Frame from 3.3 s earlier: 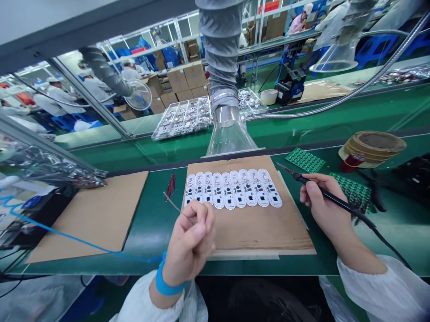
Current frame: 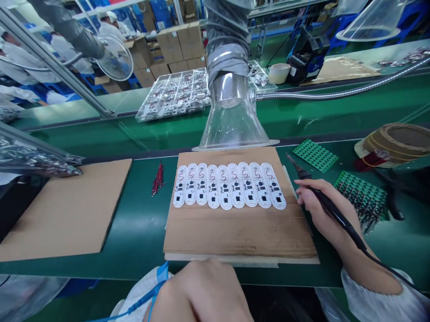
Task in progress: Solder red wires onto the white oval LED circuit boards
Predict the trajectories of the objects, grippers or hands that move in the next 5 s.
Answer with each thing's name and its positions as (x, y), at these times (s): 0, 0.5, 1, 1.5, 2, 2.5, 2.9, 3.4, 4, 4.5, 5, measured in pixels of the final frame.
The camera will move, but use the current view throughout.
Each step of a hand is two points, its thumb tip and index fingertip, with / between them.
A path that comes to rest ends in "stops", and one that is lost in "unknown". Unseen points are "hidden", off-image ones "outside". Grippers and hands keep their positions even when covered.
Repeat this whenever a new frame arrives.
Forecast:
black soldering iron: (324, 201) (311, 202) (298, 200) (298, 188) (296, 185) (310, 200) (301, 204) (326, 199) (337, 208) (352, 207) (344, 207)
panel of white oval LED circuit boards: (229, 186) (230, 187) (231, 184) (228, 171) stops
thin silver solder wire: hidden (148, 241) (170, 198) (198, 206) (229, 205) (232, 196) (223, 233) (251, 189) (235, 202) stops
right hand: (304, 190)/(295, 185) (283, 201)/(286, 186) (272, 200)/(275, 185) (268, 185)/(274, 170) (272, 184)/(275, 170) (287, 195)/(284, 189) (282, 204)/(277, 204) (306, 190)/(302, 199) (311, 198)/(311, 197) (344, 195)/(333, 202) (333, 195)/(326, 202)

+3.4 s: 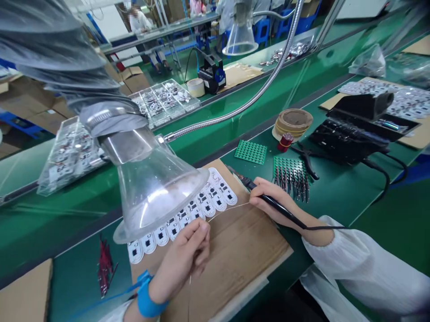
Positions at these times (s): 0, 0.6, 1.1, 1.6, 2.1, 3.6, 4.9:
black soldering iron: (267, 199) (277, 200) (285, 195) (281, 198) (280, 199) (281, 196) (270, 204)
thin silver solder wire: (210, 219) (201, 242) (202, 241) (203, 240) (204, 238) (203, 238) (201, 237)
left hand: (209, 222)/(205, 242) (197, 245)/(189, 266) (196, 242)/(189, 264) (199, 240)/(192, 261) (200, 239)/(192, 260) (198, 239)/(189, 262) (196, 238)/(186, 262)
right hand: (251, 198)/(253, 205) (259, 200)/(259, 198) (277, 188)/(274, 194) (270, 192)/(270, 197) (270, 193)/(268, 197) (271, 192)/(268, 197) (259, 200)/(256, 203)

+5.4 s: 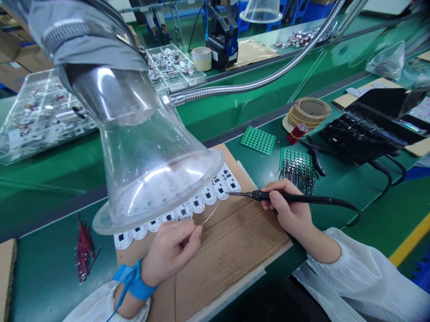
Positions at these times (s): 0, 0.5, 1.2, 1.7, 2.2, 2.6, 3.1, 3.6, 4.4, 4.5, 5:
black soldering iron: (281, 197) (276, 199) (282, 196) (268, 194) (264, 198) (264, 197) (262, 199) (260, 201) (259, 202) (259, 202) (253, 205)
thin silver solder wire: (202, 224) (202, 224) (200, 223) (188, 216) (189, 214) (189, 213) (189, 213) (190, 213) (189, 213) (187, 213) (180, 211)
left hand: (197, 226)/(184, 250) (197, 225)/(184, 249) (194, 225)/(188, 245) (183, 218)/(183, 222) (184, 216)/(185, 219) (185, 215)/(185, 218) (184, 214)/(184, 218) (183, 214)/(184, 218) (184, 213)/(183, 218) (182, 214)/(182, 218) (176, 212)/(176, 217)
right hand: (269, 191)/(263, 193) (265, 195)/(260, 196) (272, 190)/(264, 193) (259, 188)/(253, 192) (255, 192)/(251, 195) (254, 192)/(251, 196) (251, 193)/(248, 197) (249, 195)/(246, 198) (246, 199)/(243, 199) (248, 197)/(244, 198) (242, 200)/(238, 203)

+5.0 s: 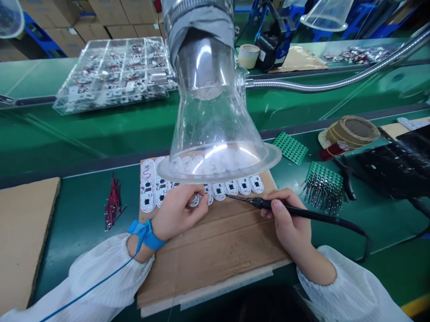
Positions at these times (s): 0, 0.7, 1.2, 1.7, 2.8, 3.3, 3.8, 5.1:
black soldering iron: (282, 207) (276, 208) (275, 209) (276, 208) (258, 226) (270, 212) (274, 204) (263, 209)
thin silver solder wire: (208, 194) (208, 194) (209, 194) (208, 194) (188, 232) (76, 220) (53, 203) (160, 203)
left hand: (204, 194)/(204, 198) (206, 194)/(207, 197) (206, 195)/(206, 199) (204, 195)/(205, 200) (179, 227)/(180, 236) (99, 170)/(86, 181) (80, 204)/(80, 211) (156, 201)/(157, 206)
right hand: (272, 200)/(264, 202) (265, 201)/(260, 203) (264, 202)/(258, 202) (265, 203)/(259, 202) (234, 216)/(234, 223) (248, 205)/(248, 189) (258, 201)/(256, 194) (250, 202)/(248, 203)

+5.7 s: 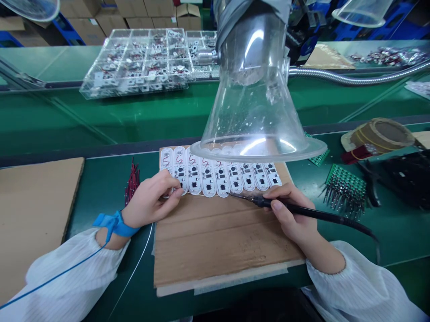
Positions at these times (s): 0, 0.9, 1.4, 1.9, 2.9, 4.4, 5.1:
black soldering iron: (284, 206) (279, 207) (283, 203) (268, 207) (262, 206) (248, 202) (246, 201)
thin silver solder wire: (182, 190) (182, 189) (180, 187) (176, 185) (178, 184) (170, 179) (172, 178)
left hand: (178, 188)/(179, 192) (179, 188)/(180, 192) (175, 186)/(176, 190) (173, 184)/(174, 187) (176, 184)/(175, 187) (169, 178)/(168, 184) (171, 179)/(170, 183)
right hand: (271, 200)/(266, 199) (264, 204)/(261, 200) (273, 199)/(268, 195) (255, 204)/(253, 200) (251, 205)/(249, 200) (238, 196)/(236, 195) (236, 196)/(235, 195)

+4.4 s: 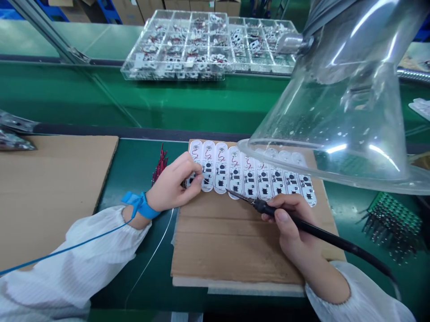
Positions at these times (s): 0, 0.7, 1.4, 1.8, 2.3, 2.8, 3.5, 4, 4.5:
black soldering iron: (284, 217) (281, 216) (279, 217) (276, 217) (277, 217) (271, 210) (263, 213) (261, 212) (259, 213)
thin silver solder wire: (202, 175) (203, 175) (204, 175) (204, 176) (202, 175) (185, 162) (192, 171) stops
left hand: (200, 175)/(200, 180) (201, 175)/(201, 180) (201, 176)/(201, 181) (201, 177)/(201, 181) (198, 175)/(198, 180) (186, 162)/(184, 164) (191, 173)/(190, 176) stops
right hand: (273, 209)/(268, 207) (269, 208)/(267, 205) (265, 210)/(263, 205) (262, 212)/(261, 205) (263, 213)/(262, 205) (263, 204)/(259, 200) (252, 205)/(249, 203) (249, 206)/(248, 201) (247, 207)/(245, 201)

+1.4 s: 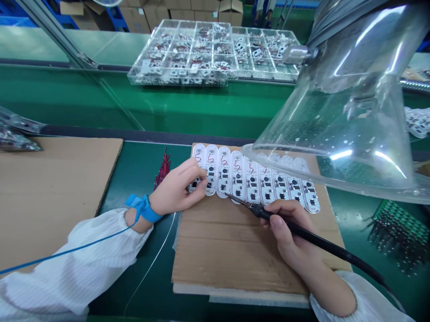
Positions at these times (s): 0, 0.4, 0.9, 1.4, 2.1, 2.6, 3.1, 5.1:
black soldering iron: (282, 223) (279, 223) (280, 223) (275, 216) (266, 218) (264, 218) (262, 218) (397, 252)
thin silver solder wire: (207, 179) (207, 179) (205, 178) (188, 165) (195, 174) (195, 174) (196, 175) (174, 201)
left hand: (204, 179)/(204, 185) (204, 181)/(204, 185) (201, 178)/(201, 184) (189, 166)/(188, 168) (194, 177)/(193, 179) (193, 177)/(192, 180) (194, 179)/(193, 182) (191, 169)/(188, 170)
right hand: (268, 216)/(266, 210) (265, 217)/(264, 210) (266, 218)/(265, 210) (266, 209)/(263, 205) (255, 210)/(252, 208) (253, 211)/(251, 206) (250, 212)/(248, 206) (372, 229)/(357, 220)

